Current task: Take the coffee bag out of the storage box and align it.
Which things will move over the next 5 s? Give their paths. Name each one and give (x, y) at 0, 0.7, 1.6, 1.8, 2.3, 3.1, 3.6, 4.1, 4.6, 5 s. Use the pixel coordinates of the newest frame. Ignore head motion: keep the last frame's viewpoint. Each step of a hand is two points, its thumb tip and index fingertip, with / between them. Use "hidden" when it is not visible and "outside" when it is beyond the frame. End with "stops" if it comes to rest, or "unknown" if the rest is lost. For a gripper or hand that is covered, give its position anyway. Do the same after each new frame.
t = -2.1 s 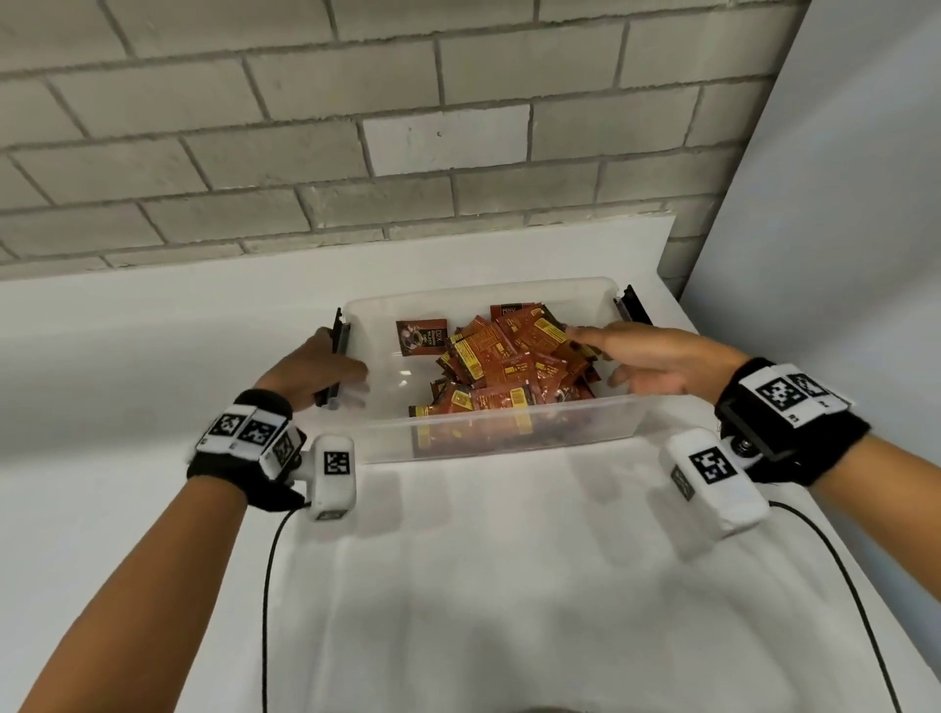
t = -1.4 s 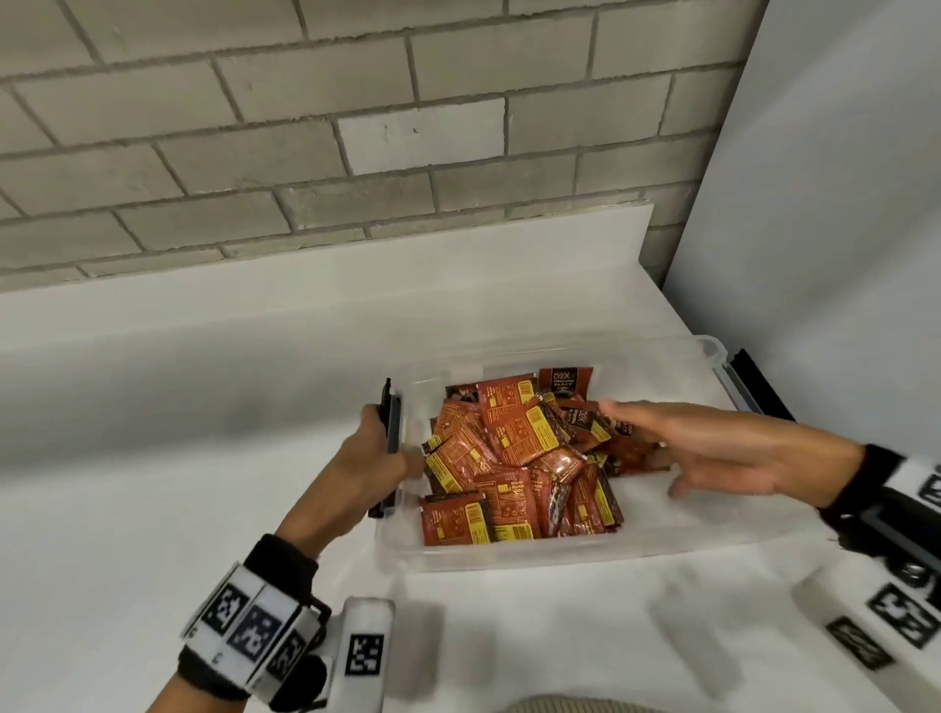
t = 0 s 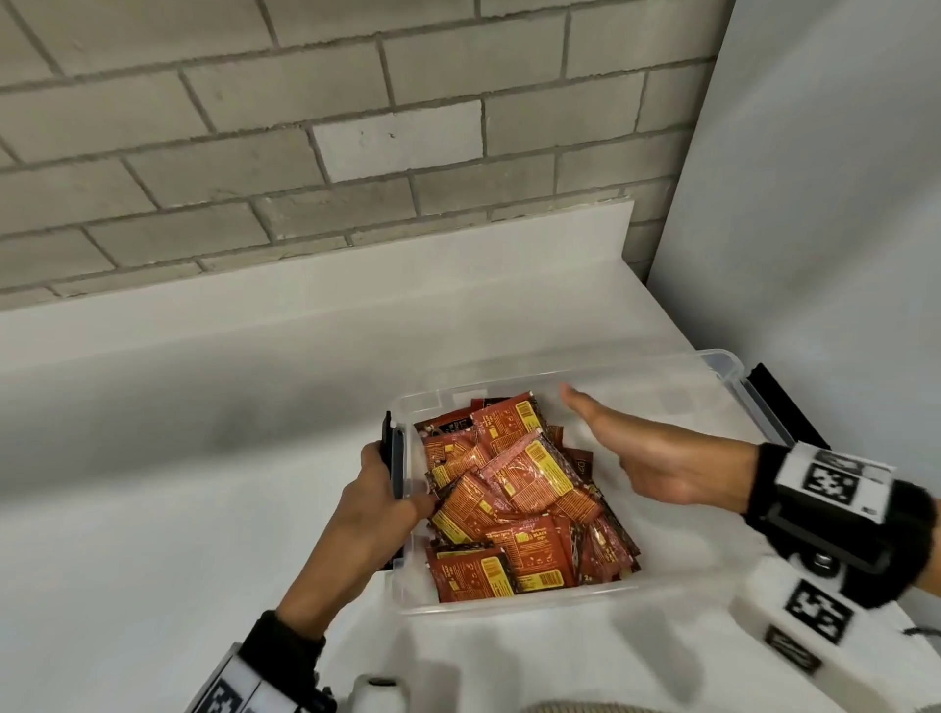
transparent storage box with black latches: (585, 485) (589, 487) (589, 494) (580, 498) (569, 505) stops
loose pile of red coffee bags: (522, 503) (500, 501) (496, 512) (488, 516) (469, 522) (516, 484) stops
stack of red coffee bags: hidden hidden hidden hidden hidden (472, 516) (595, 408) (625, 388) (614, 386) (616, 401)
left hand: (434, 486)/(407, 447) (441, 492)/(408, 449) (439, 497)/(409, 459) (427, 501)/(393, 460) (438, 615)/(452, 474) (440, 488)/(447, 462) (570, 375)/(566, 357) (599, 369)/(599, 342) (629, 375)/(641, 375) (628, 366)/(638, 362)
right hand: (569, 378)/(571, 384) (538, 392)/(509, 431) (554, 395)/(546, 411) (508, 419)/(474, 471) (504, 602)/(500, 499) (510, 509)/(514, 503) (626, 367)/(600, 371) (615, 388)/(633, 358) (621, 395)/(620, 354) (595, 401)/(607, 349)

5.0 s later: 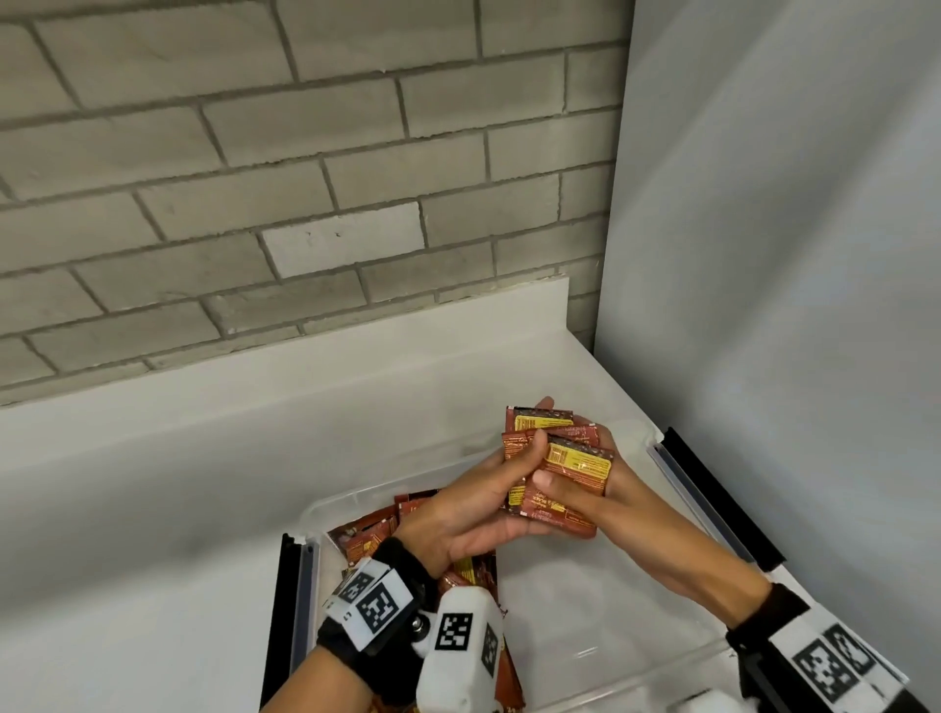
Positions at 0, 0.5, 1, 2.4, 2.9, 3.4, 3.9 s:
stack of red coffee bags: (556, 470) (539, 447) (539, 455) (546, 451) (549, 466) (541, 451) (549, 443)
left hand: (559, 435)/(576, 429) (549, 446)/(556, 425) (556, 454)/(554, 432) (529, 434)/(536, 409) (547, 468)/(555, 431) (514, 419)/(529, 407) (491, 386)/(528, 395)
right hand: (531, 473)/(543, 419) (565, 442)/(571, 415) (559, 453)/(573, 425) (567, 452)/(567, 433) (563, 452)/(558, 434) (567, 449)/(555, 444) (575, 444)/(557, 430)

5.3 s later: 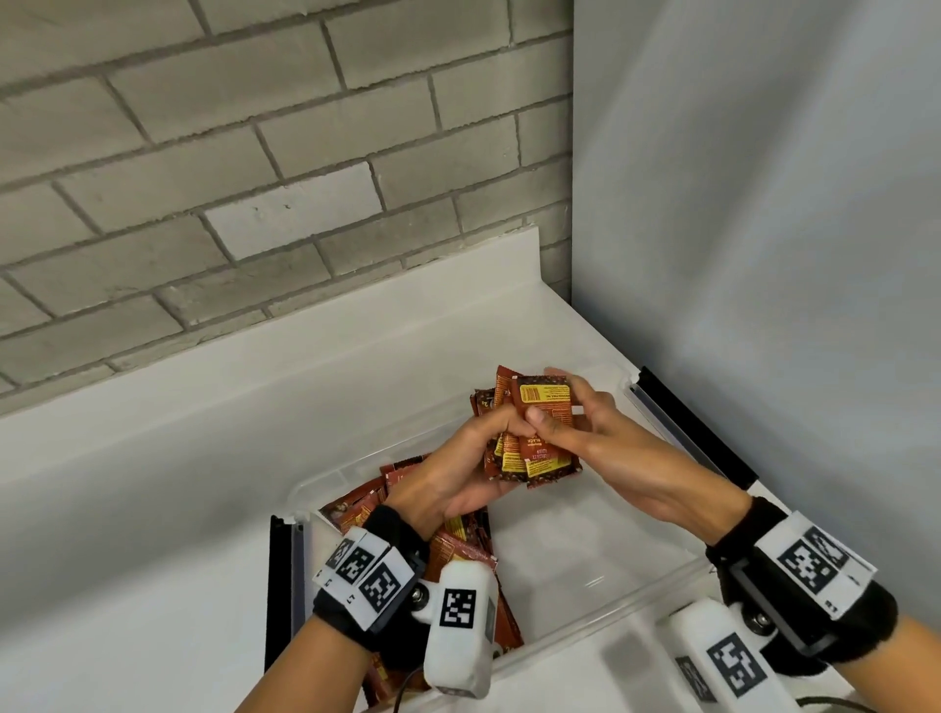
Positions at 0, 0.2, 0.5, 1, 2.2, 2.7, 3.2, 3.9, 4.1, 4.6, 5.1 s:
stack of red coffee bags: (526, 428) (530, 432) (535, 442) (533, 457) (526, 435) (508, 412) (502, 411) (490, 422) (500, 420) (501, 426) (535, 462)
red and black coffee bag: hidden hidden hidden hidden hidden (517, 390) (521, 386) (500, 396) (520, 390) (574, 446) (603, 490)
left hand: (535, 429)/(562, 407) (537, 418)/(566, 414) (562, 419)/(582, 427) (533, 395)/(564, 416) (545, 416)/(550, 428) (520, 390)/(537, 387) (510, 381)/(529, 377) (520, 422)/(518, 355) (540, 417)/(545, 376) (535, 419)/(539, 404) (566, 468)/(581, 451)
right hand: (530, 409)/(529, 366) (527, 404)/(524, 345) (497, 513)/(516, 365) (498, 520)/(497, 401) (491, 489)/(505, 379) (543, 393)/(539, 391) (554, 392)/(546, 364) (564, 396)/(555, 386) (575, 389)/(569, 382) (605, 413)/(592, 419) (629, 451)/(618, 467)

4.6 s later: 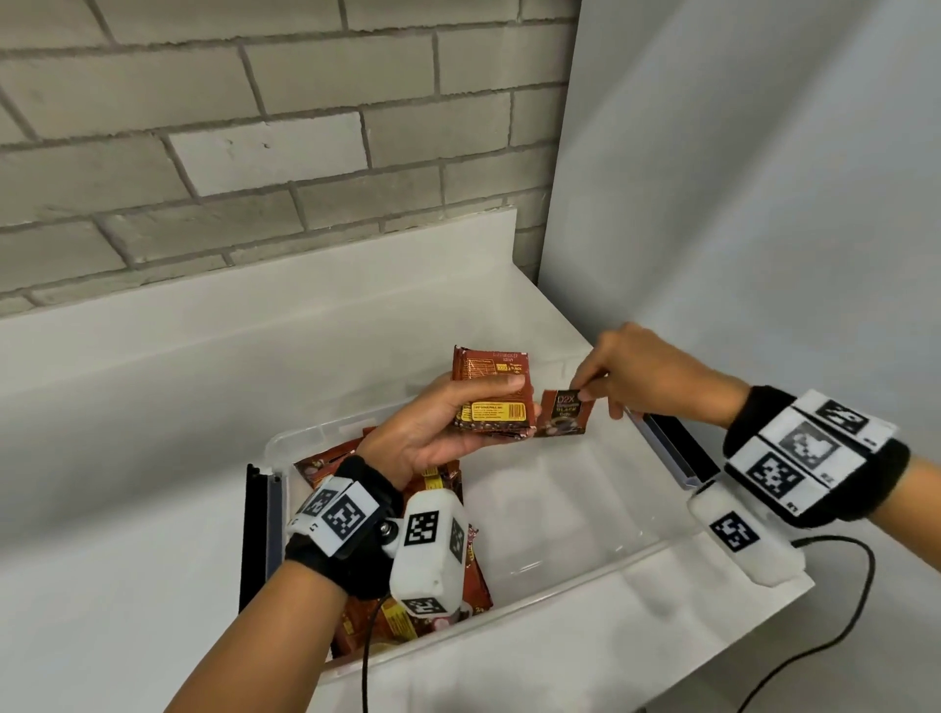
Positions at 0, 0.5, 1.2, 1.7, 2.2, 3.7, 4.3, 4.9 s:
stack of red coffee bags: (491, 391) (524, 425) (513, 418) (511, 410) (517, 434) (514, 422) (513, 419) (520, 424)
red and black coffee bag: (565, 412) (584, 454) (584, 457) (581, 445) stops
red and black coffee bag: hidden hidden hidden hidden (571, 391) (575, 415) (603, 440) (590, 453)
left hand: (526, 386)/(527, 374) (553, 432)/(566, 417) (535, 416)/(549, 406) (537, 411)/(550, 381) (534, 362)/(581, 396) (558, 438)/(571, 398) (535, 419)/(546, 410) (543, 421)/(552, 405)
right hand: (582, 387)/(569, 392) (599, 423)/(586, 437) (606, 427)/(596, 432) (594, 401)/(593, 407) (590, 416)/(597, 406) (603, 428)/(602, 417) (620, 416)/(603, 423) (606, 438)/(595, 434)

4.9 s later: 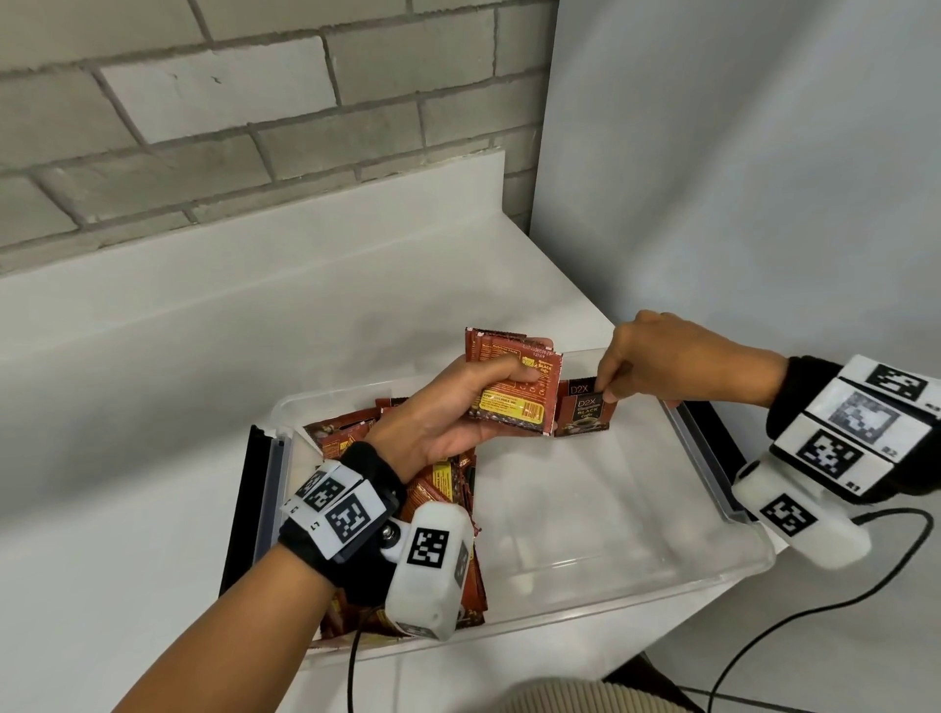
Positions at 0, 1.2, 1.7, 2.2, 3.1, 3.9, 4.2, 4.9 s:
stack of red coffee bags: (513, 382) (513, 369) (511, 385) (501, 355) (497, 361) (528, 385) (522, 397) (538, 410)
red and black coffee bag: hidden hidden (549, 339) (552, 398) (552, 359) (591, 406) (582, 407) (593, 403)
left hand: (538, 379)/(547, 361) (547, 361)/(554, 346) (520, 308)/(581, 343) (543, 375)/(563, 351) (543, 386)/(559, 350) (559, 407)/(574, 390) (554, 418)/(562, 409) (570, 437)/(572, 426)
right hand: (603, 393)/(592, 389) (579, 365)/(580, 355) (581, 353)/(592, 347) (597, 378)/(574, 366) (588, 365)/(587, 352) (609, 402)/(602, 388) (602, 408)/(617, 389) (612, 440)/(573, 419)

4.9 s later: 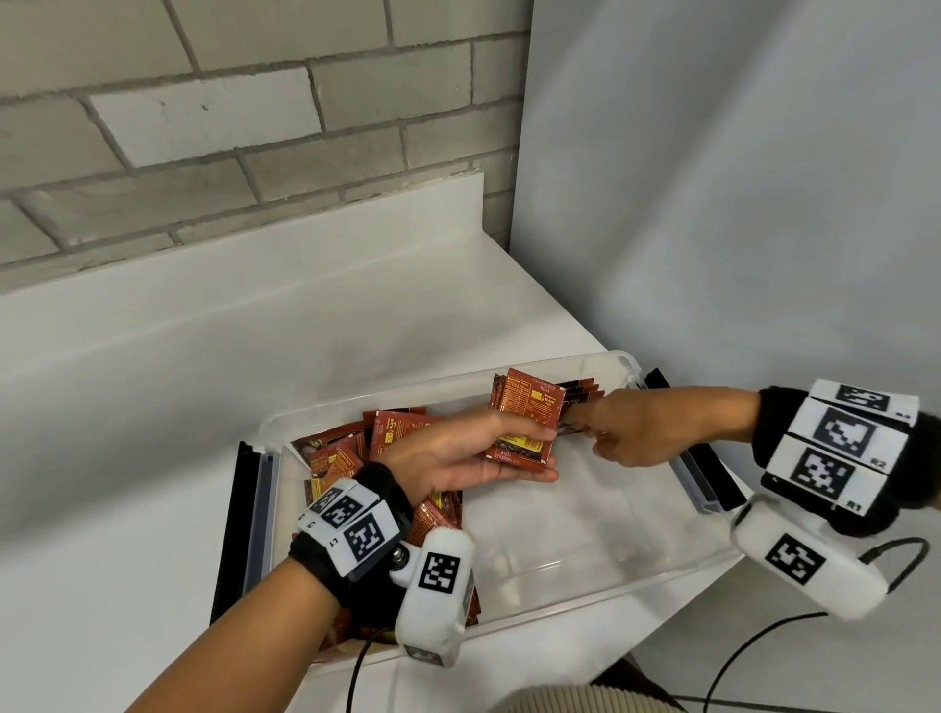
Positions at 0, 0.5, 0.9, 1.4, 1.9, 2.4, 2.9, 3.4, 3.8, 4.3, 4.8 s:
stack of red coffee bags: (523, 418) (528, 422) (518, 406) (508, 402) (505, 389) (489, 374) (500, 380) (502, 381) stops
red and black coffee bag: hidden hidden (530, 407) (555, 389) (561, 409) (558, 380) (586, 374) (580, 403) (575, 412) (586, 415) (586, 415)
red and black coffee bag: hidden hidden hidden hidden hidden hidden hidden hidden hidden (518, 392) (538, 398)
left hand: (555, 442)/(556, 432) (559, 446)/(560, 435) (542, 407)/(551, 406) (524, 348)/(572, 385) (550, 393)/(569, 385) (543, 384)/(556, 365) (537, 358)/(551, 360) (529, 358)/(550, 362) (532, 368)/(550, 366) (533, 382)/(559, 380) (555, 391)/(566, 374)
right hand: (596, 444)/(558, 426) (591, 440)/(565, 436) (579, 456)/(560, 435) (575, 389)/(570, 378) (592, 414)/(577, 401) (580, 419)/(578, 415) (608, 368)/(611, 360) (596, 397)/(589, 391) (589, 405)/(583, 391) (599, 372)/(591, 370) (559, 419)/(567, 408)

